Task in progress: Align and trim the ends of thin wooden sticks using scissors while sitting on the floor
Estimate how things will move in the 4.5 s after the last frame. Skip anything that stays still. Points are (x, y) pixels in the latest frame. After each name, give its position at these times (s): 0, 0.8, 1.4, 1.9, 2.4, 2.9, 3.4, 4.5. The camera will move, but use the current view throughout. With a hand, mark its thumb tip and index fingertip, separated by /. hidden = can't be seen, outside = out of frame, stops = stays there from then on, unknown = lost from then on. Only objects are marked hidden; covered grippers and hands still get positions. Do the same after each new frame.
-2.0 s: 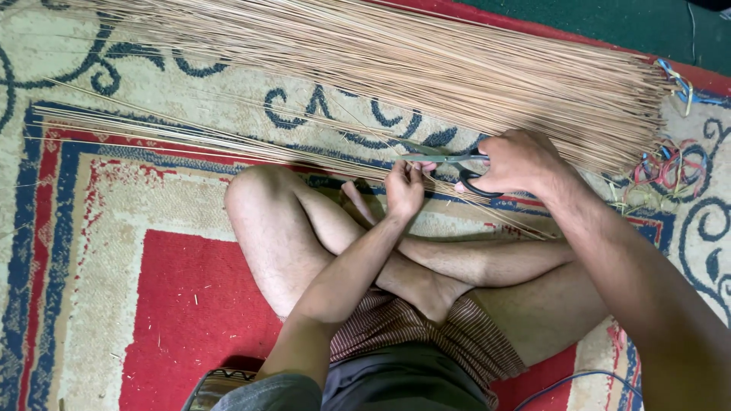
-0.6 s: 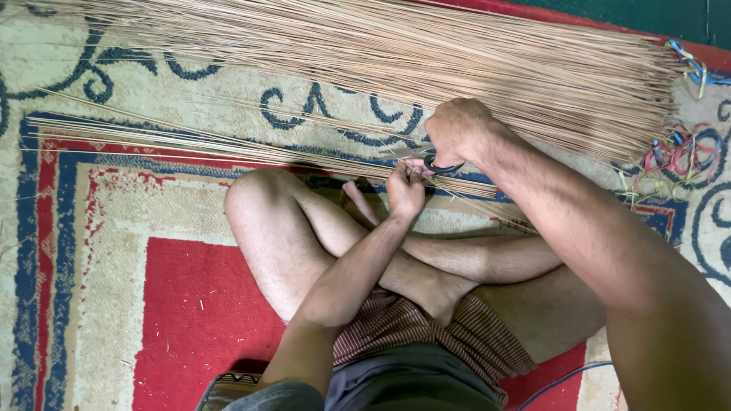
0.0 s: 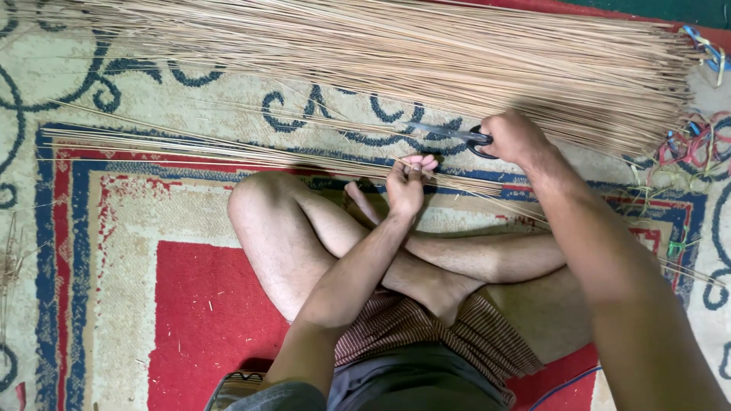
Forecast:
thin wooden stick: (541, 219) (529, 200) (525, 192) (460, 183) (413, 161) (330, 162) (323, 156) (320, 158)
left hand: (417, 162)/(421, 157) (360, 124)/(361, 115) (441, 176)/(438, 179) (440, 192)/(441, 185) (386, 159)/(382, 155) (433, 182)/(429, 181) (417, 171)/(413, 171) (410, 174)/(405, 172)
right hand: (482, 152)/(484, 143) (495, 184)/(490, 192) (473, 190)/(466, 183) (478, 196)/(475, 196) (510, 189)/(511, 189) (489, 195)/(485, 192) (514, 190)/(507, 183) (501, 189)/(505, 183)

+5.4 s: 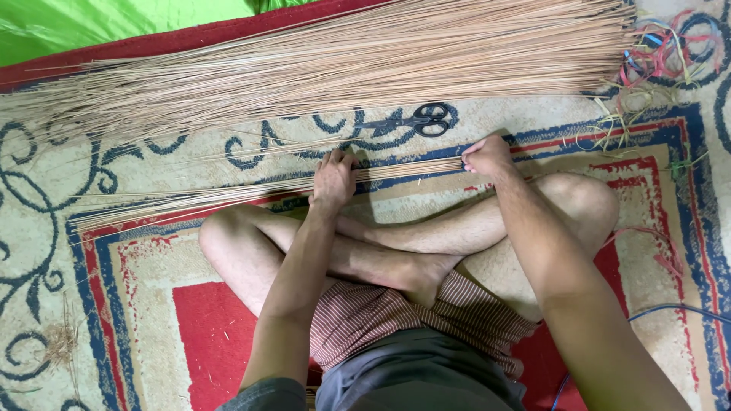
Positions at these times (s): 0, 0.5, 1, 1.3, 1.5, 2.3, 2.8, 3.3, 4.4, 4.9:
left hand: (358, 173)/(353, 166) (360, 172)/(355, 168) (360, 172)/(355, 169) (360, 174)/(356, 168) (361, 174)/(355, 168) (361, 174)/(356, 168) (297, 146)/(297, 135) (273, 151)/(270, 130) (286, 132)/(286, 125) (294, 127)/(289, 112)
right hand: (468, 159)/(463, 155) (468, 160)/(463, 155) (467, 160)/(463, 157) (470, 159)/(465, 159) (472, 162)/(470, 166) (471, 155)/(464, 155) (393, 144)/(392, 142) (349, 115)/(349, 112) (322, 101)/(324, 101) (327, 105)/(327, 102)

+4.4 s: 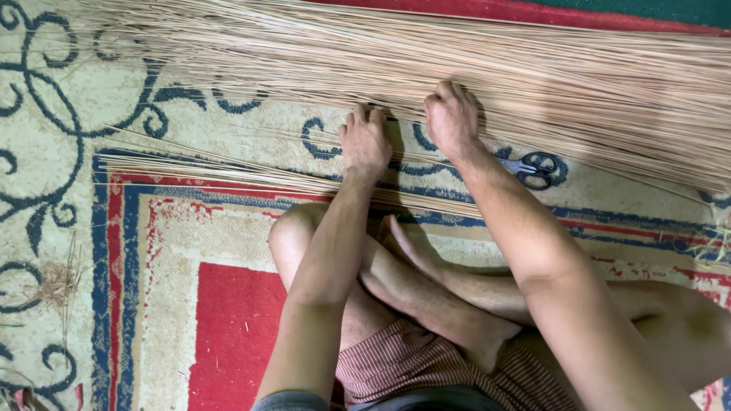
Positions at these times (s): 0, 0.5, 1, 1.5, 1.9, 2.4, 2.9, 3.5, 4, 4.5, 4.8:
thin wooden stick: (428, 115) (437, 124) (496, 193) (499, 221) (453, 209) (369, 205) (296, 189) (344, 195) (341, 187) stops
left hand: (379, 133)/(381, 124) (404, 140)/(408, 122) (442, 186)/(441, 187) (490, 225)/(488, 224) (447, 210)/(444, 208) (481, 227)/(476, 224) (490, 238)/(488, 233) (477, 217)/(471, 212) (467, 211)/(463, 207) (463, 206)/(459, 201) (463, 205)/(457, 202)
right hand: (427, 110)/(431, 112) (446, 125)/(449, 123) (490, 195)/(488, 193) (513, 227)/(515, 224) (554, 236)/(556, 234) (522, 238)/(524, 234) (510, 239)/(510, 238) (565, 230)/(564, 230) (551, 217)/(546, 213) stops

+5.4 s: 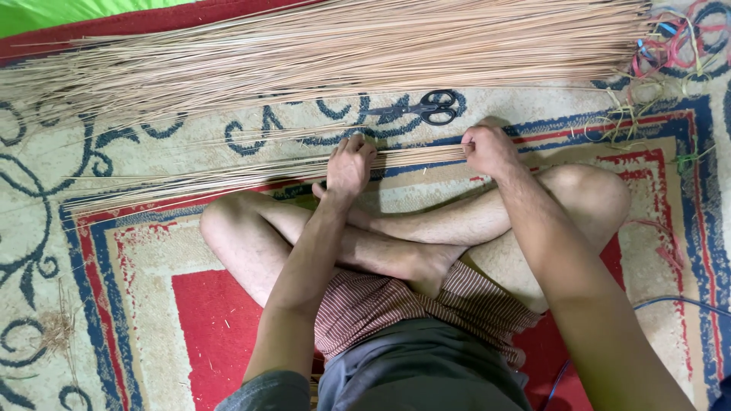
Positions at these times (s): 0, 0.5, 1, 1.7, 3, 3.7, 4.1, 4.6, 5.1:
thin wooden stick: (263, 169) (274, 164) (285, 165) (287, 167) (322, 153) (374, 147) (417, 154) (489, 151) (526, 149)
left hand: (375, 155)/(371, 153) (371, 146)/(373, 145) (391, 136)/(392, 143) (388, 137)/(389, 143) (395, 152)/(392, 151) (382, 150)/(380, 150) (403, 158)/(401, 158) (397, 161)/(397, 159) (371, 161)/(371, 159)
right hand: (467, 148)/(461, 147) (482, 127)/(483, 113) (508, 110)/(519, 100) (504, 112)/(517, 101) (477, 154)/(472, 158) (474, 151)/(474, 153) (444, 160)/(438, 160) (446, 162)/(444, 163) (484, 155)/(483, 155)

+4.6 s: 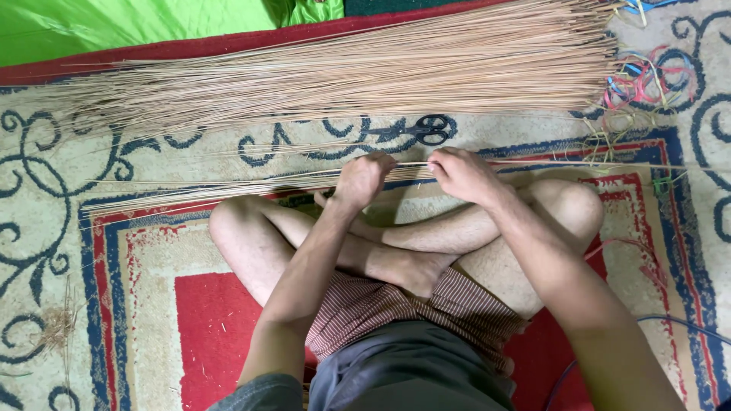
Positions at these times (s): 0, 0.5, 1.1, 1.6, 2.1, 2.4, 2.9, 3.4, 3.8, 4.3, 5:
black-handled scissors: (411, 130) (411, 130) (411, 130) (411, 130) (410, 131) (406, 137) (383, 135) (372, 140) (370, 141) (367, 143) (404, 129)
thin wooden stick: (474, 162) (506, 160) (537, 161) (526, 167) (507, 187) (505, 191) (489, 190) (479, 193) (479, 192) (478, 195) (493, 186)
left hand: (392, 170)/(392, 169) (368, 169)/(368, 168) (398, 166)/(397, 153) (370, 153)/(374, 135) (363, 163)/(368, 152) (370, 161)/(375, 150) (373, 157)/(379, 147) (376, 156)/(385, 150) (378, 156)/(387, 150) (378, 157)/(386, 152) (372, 159)/(378, 148)
right hand: (435, 172)/(434, 173) (470, 166)/(469, 167) (417, 165)/(400, 158) (399, 160)/(398, 170) (432, 141)/(427, 124) (424, 152)/(433, 141) (388, 162)/(409, 143) (389, 146)/(408, 129) (391, 139)/(400, 130) (385, 147)/(394, 132) (429, 140)/(429, 132)

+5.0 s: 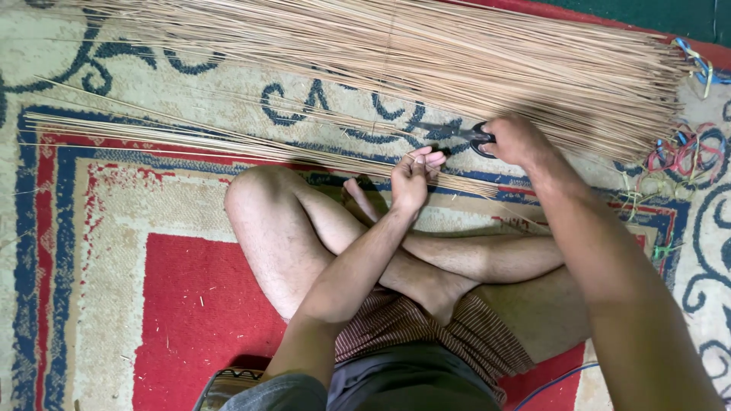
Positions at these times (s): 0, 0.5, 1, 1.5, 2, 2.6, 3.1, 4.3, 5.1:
thin wooden stick: (546, 229) (558, 230) (567, 225) (569, 224) (518, 203) (457, 180) (389, 159) (322, 158) (311, 152)
left hand: (420, 157)/(430, 147) (405, 149)/(415, 139) (389, 140)/(329, 125) (436, 179)/(429, 179) (459, 192)/(458, 183) (419, 175)/(416, 171) (411, 168)/(407, 168) (421, 177)/(422, 176) (407, 173)/(404, 173)
right hand: (487, 155)/(488, 145) (469, 184)/(462, 190) (488, 193)/(486, 199) (496, 203)/(488, 201) (479, 197)/(471, 190) (497, 200)/(496, 199) (506, 202)/(502, 199) (504, 193)/(506, 184) (494, 187)/(497, 181)

